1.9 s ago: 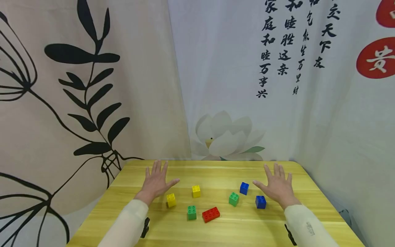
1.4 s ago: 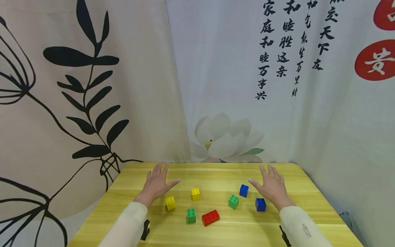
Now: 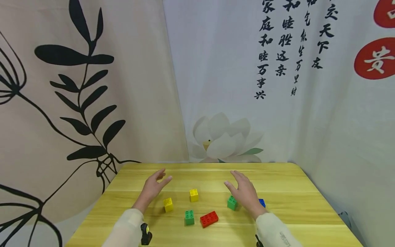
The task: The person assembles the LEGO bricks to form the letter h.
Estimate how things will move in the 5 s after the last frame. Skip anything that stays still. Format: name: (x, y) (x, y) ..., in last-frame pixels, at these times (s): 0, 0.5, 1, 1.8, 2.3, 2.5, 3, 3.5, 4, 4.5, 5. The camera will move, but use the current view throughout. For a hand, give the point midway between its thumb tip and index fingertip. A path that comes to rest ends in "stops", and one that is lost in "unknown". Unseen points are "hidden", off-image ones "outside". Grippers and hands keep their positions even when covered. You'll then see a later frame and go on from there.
yellow square brick: (168, 204) (168, 204) (168, 204) (168, 204) (168, 204) (168, 204) (168, 204) (168, 203) (175, 199) (187, 198) (193, 200)
green square brick: (189, 218) (189, 218) (189, 218) (189, 218) (189, 217) (189, 217) (193, 215) (197, 213) stops
left hand: (165, 173) (163, 179) (161, 187) (161, 200) (162, 203) (162, 203) (163, 203) (163, 203) (171, 198) (183, 195) (189, 198)
right hand: (225, 176) (213, 184) (201, 194) (188, 207) (186, 212) (186, 213) (191, 212) (194, 211) stops

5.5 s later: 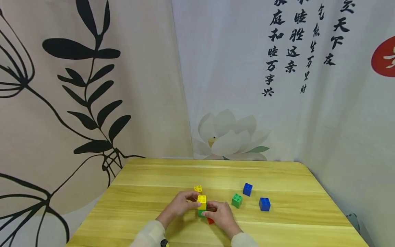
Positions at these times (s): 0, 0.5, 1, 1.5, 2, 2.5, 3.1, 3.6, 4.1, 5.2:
yellow square brick: (202, 202) (202, 203) (202, 204) (202, 204) (202, 204) (203, 204) (196, 201) (186, 199) (183, 198) (183, 198)
green square brick: (201, 213) (200, 214) (201, 214) (201, 215) (201, 214) (201, 214) (196, 212) (187, 208) (183, 208) (183, 208)
left hand: (198, 199) (198, 201) (198, 201) (198, 202) (198, 201) (199, 201) (192, 200) (182, 196) (178, 196) (193, 175)
right hand: (199, 208) (199, 208) (199, 208) (199, 209) (199, 209) (199, 209) (205, 204) (209, 196) (219, 192) (239, 180)

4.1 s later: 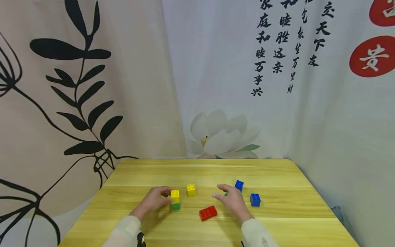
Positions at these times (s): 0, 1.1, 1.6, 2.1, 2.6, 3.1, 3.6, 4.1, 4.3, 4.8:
left hand: (171, 194) (185, 173) (202, 173) (213, 179) (218, 185) (222, 190) (224, 193) (224, 194) (224, 195) (225, 198)
right hand: (211, 189) (230, 178) (242, 175) (249, 181) (255, 187) (254, 194) (252, 196) stops

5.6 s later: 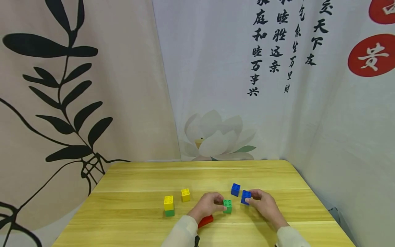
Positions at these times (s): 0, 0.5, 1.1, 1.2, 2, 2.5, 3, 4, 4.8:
blue square brick: (246, 198) (237, 195) (233, 195) (232, 196) (229, 199) stops
right hand: (243, 194) (235, 191) (231, 193) (230, 193) (225, 196) stops

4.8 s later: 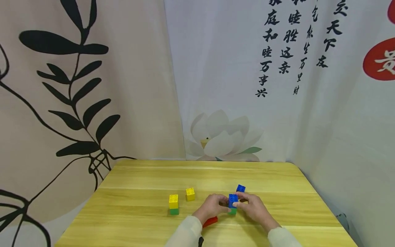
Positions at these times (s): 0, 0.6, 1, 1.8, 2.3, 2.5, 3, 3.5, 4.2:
left hand: (227, 206) (222, 199) (220, 194) (210, 185) (196, 179) (192, 178) (183, 178) (172, 183) (168, 192)
right hand: (230, 198) (230, 198) (230, 199) (232, 188) (219, 190) (213, 194) (204, 207) (204, 214) (206, 217)

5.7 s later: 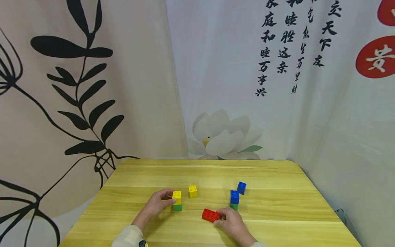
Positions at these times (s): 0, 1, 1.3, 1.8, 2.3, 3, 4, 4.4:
yellow square brick: (177, 198) (183, 198) (185, 198) (193, 197) (200, 196) (210, 195) (220, 195) (222, 195)
green square brick: (177, 208) (183, 207) (185, 207) (193, 207) (199, 206) (209, 205) (220, 205) (222, 205)
red rectangular brick: (211, 215) (211, 204) (216, 196) (223, 188) (230, 181) (234, 180) (231, 183) (229, 186)
left hand: (173, 195) (178, 196) (181, 196) (188, 195) (195, 195) (204, 193) (216, 193) (217, 193)
right hand: (211, 218) (211, 206) (215, 197) (223, 190) (230, 183) (234, 182) (231, 184) (230, 186)

